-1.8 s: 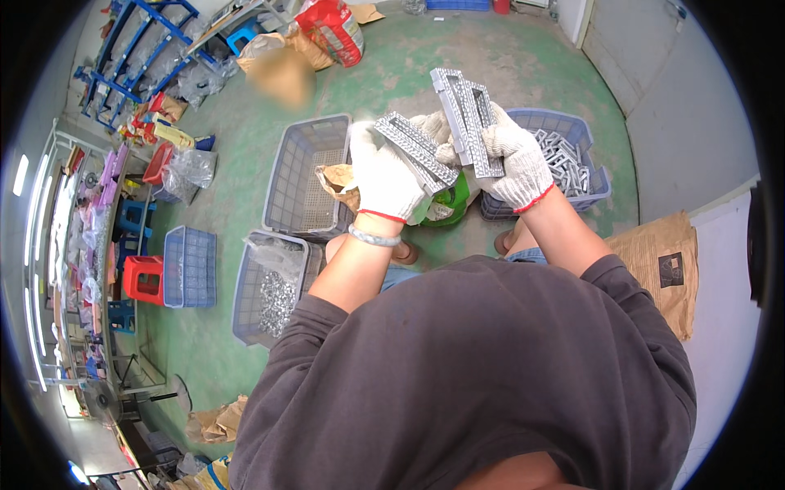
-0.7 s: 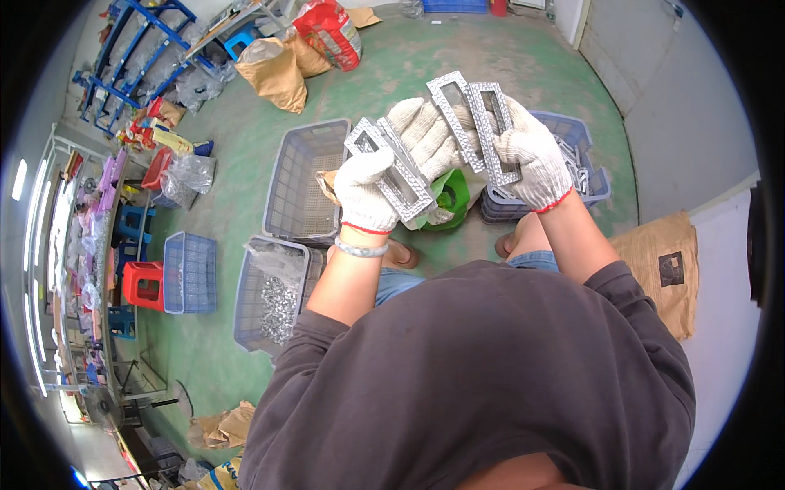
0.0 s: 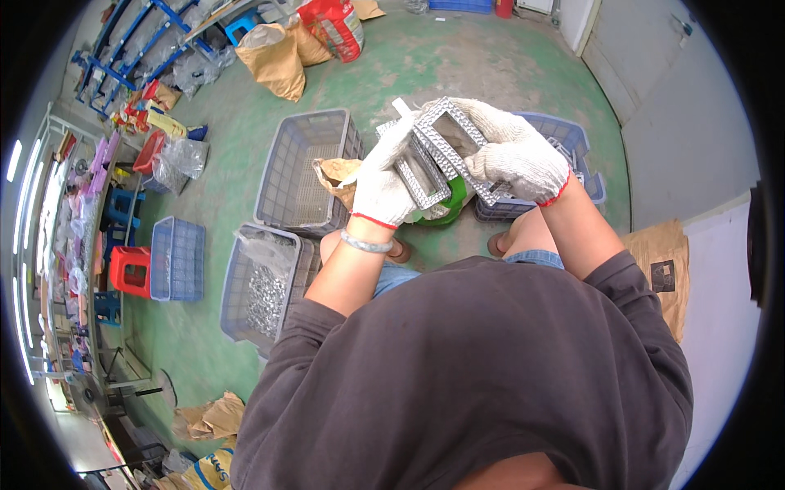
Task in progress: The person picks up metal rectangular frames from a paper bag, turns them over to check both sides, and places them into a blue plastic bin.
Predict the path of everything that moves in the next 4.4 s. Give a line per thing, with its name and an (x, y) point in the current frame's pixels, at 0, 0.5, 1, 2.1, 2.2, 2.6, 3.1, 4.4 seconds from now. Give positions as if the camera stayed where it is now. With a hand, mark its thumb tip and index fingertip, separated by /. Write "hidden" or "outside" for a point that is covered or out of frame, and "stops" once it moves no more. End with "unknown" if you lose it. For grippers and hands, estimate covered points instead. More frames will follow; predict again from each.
stack of metal rectangular frames: (417, 168) (402, 161) (401, 161) (419, 176) (416, 177) (408, 200) (329, 174) hidden
metal rectangular frames: (460, 145) (488, 123) (476, 123) hidden hidden hidden hidden hidden
brown paper bag: (336, 178) (336, 178) (336, 178) (336, 178) (336, 178) (336, 178) (365, 151) (369, 168)
left hand: (395, 127)/(416, 114) (365, 128)/(416, 110) (371, 132)/(412, 112) (392, 146)/(424, 132) (388, 147)/(419, 134) (393, 175)/(404, 164) (306, 157)/(323, 151) (366, 160)/(356, 154)
right hand: (470, 162)/(438, 111) (490, 124)/(467, 82) (489, 114)/(456, 88) (423, 126)/(419, 105) (419, 127)/(415, 107) (406, 169)/(395, 151) (396, 132)/(390, 130) (377, 118)/(384, 123)

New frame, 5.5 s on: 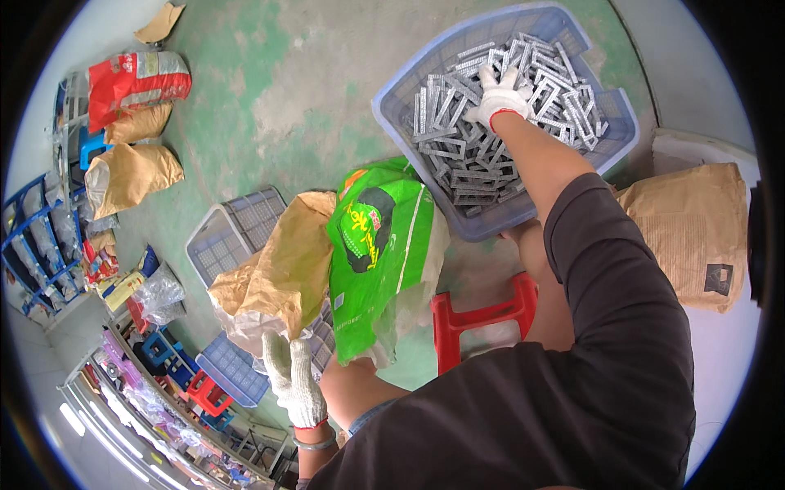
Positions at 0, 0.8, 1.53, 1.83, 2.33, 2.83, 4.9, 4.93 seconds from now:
metal rectangular frame: hidden hidden (502, 374) outside outside outside outside outside
metal rectangular frames: hidden (499, 88) (610, 363) outside outside outside outside outside
left hand: (296, 348)/(272, 335) (298, 342)/(285, 324) (370, 444)/(362, 361) outside outside outside outside outside
right hand: (474, 115)/(487, 68) (509, 107)/(504, 84) (614, 382)/(600, 322) outside outside outside outside outside

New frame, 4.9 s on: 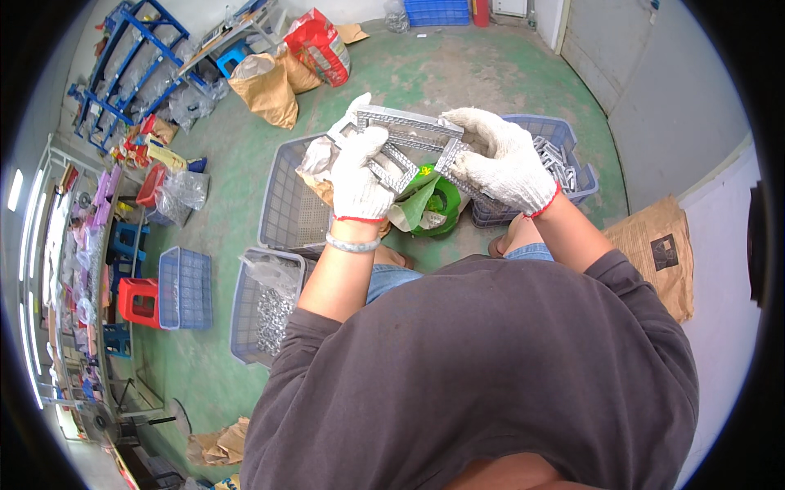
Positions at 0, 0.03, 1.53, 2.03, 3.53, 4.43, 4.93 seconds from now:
metal rectangular frame: (378, 159) (377, 160) (357, 188) (316, 228) (312, 269) (401, 184) (417, 178)
metal rectangular frames: (442, 147) (440, 147) (404, 162) (388, 184) (419, 189) (429, 166) hidden
left hand: (379, 135)/(369, 99) (379, 136)/(368, 99) (351, 159)/(338, 133) (303, 207)/(299, 195) (289, 247)/(302, 240) (412, 155)/(423, 148) (394, 137)/(432, 136)
right hand: (455, 159)/(445, 121) (454, 159)/(444, 121) (424, 177)/(410, 137) (388, 185)/(365, 153) (405, 169)/(404, 163) (446, 119)/(422, 127) (455, 108)/(421, 124)

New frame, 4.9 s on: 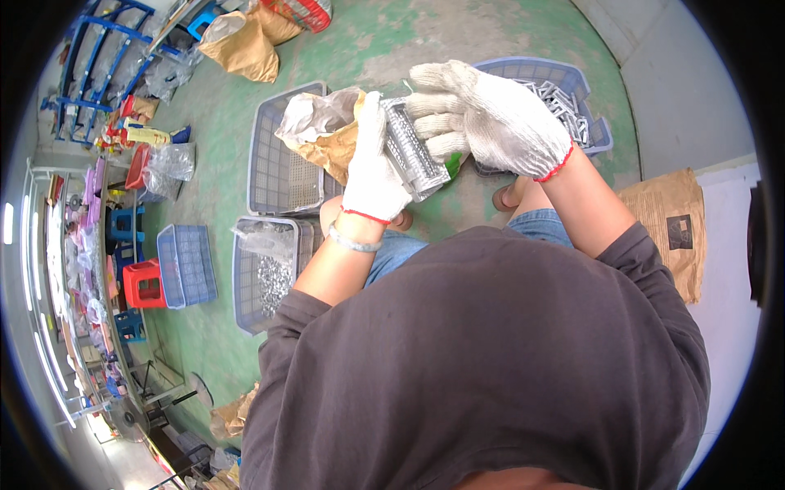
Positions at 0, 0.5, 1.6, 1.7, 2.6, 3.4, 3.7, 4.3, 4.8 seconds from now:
metal rectangular frame: (408, 151) (390, 148) hidden hidden hidden hidden hidden hidden hidden
bunch of metal rectangular frames: hidden hidden hidden hidden hidden (498, 53) (477, 58) (481, 43) (470, 49)
metal rectangular frames: hidden hidden hidden hidden hidden hidden hidden (452, 89) (431, 100)
left hand: (375, 102)/(426, 96) (353, 107)/(405, 91) (301, 121)/(317, 124) (306, 127)/(324, 137) (334, 118)/(318, 116) (448, 70)/(450, 65) (460, 39)/(475, 44) (407, 53)/(430, 50) (391, 70)/(417, 64)
right hand: (457, 67)/(410, 84) (502, 63)/(468, 69) (546, 130)/(554, 120) (536, 131)/(540, 122) (511, 125)/(509, 124) (514, 82)/(498, 59) (492, 79)/(474, 70) (515, 71)/(500, 65) (508, 84)/(486, 79)

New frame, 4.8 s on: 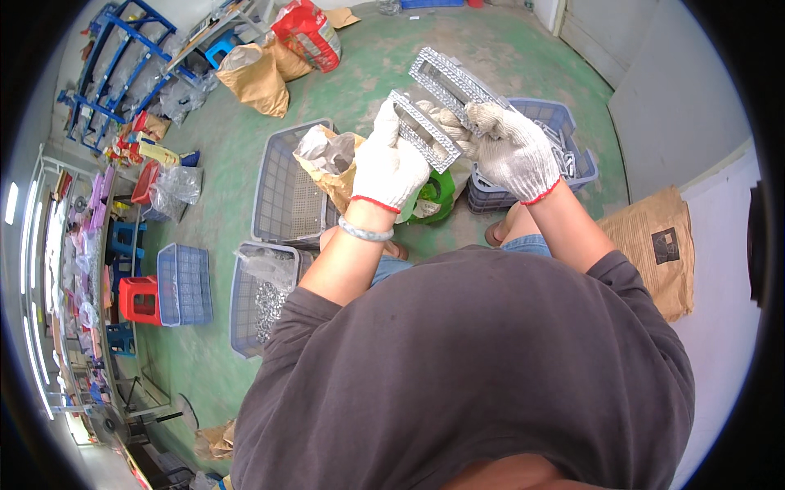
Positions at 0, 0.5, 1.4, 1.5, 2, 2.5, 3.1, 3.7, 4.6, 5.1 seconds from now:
bunch of metal rectangular frames: (454, 86) (449, 98) (459, 93) (459, 93) (447, 104) (430, 114) hidden hidden hidden hidden
metal rectangular frames: (424, 131) (399, 140) (421, 136) (420, 136) (414, 147) (403, 154) (399, 154) (372, 169) hidden hidden
left hand: (392, 104)/(413, 101) (347, 110)/(402, 110) (408, 114)/(417, 103) (398, 113)/(412, 102) (382, 105)/(412, 95) (377, 123)/(403, 108) (370, 124)/(396, 111) (353, 144)/(364, 139) (331, 148)/(339, 153) (334, 157)/(319, 155)
right hand: (484, 113)/(467, 110) (467, 142)/(445, 116) (475, 128)/(462, 110) (476, 128)/(462, 111) (470, 142)/(455, 121) (451, 153)/(434, 121) (442, 163)/(428, 81) (476, 127)/(467, 94) (533, 166)/(537, 156) (487, 142)/(479, 134)

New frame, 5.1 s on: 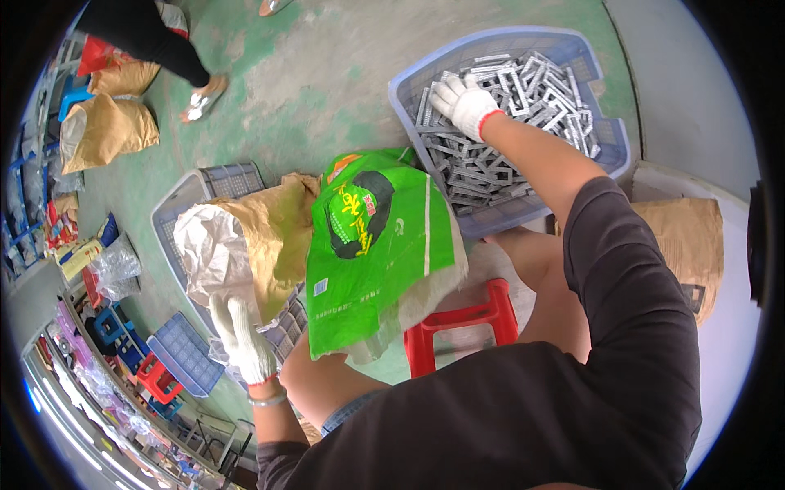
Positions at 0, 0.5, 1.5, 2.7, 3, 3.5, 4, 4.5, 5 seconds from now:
bunch of metal rectangular frames: hidden hidden (531, 146) outside outside outside outside outside outside
metal rectangular frame: hidden hidden (512, 130) outside outside outside outside outside outside
left hand: (234, 307)/(214, 295) (235, 315)/(210, 301) (252, 360)/(219, 328) outside outside outside outside outside outside
right hand: (452, 109)/(435, 95) (440, 110)/(433, 102) (553, 183)/(510, 134) outside outside outside outside outside outside

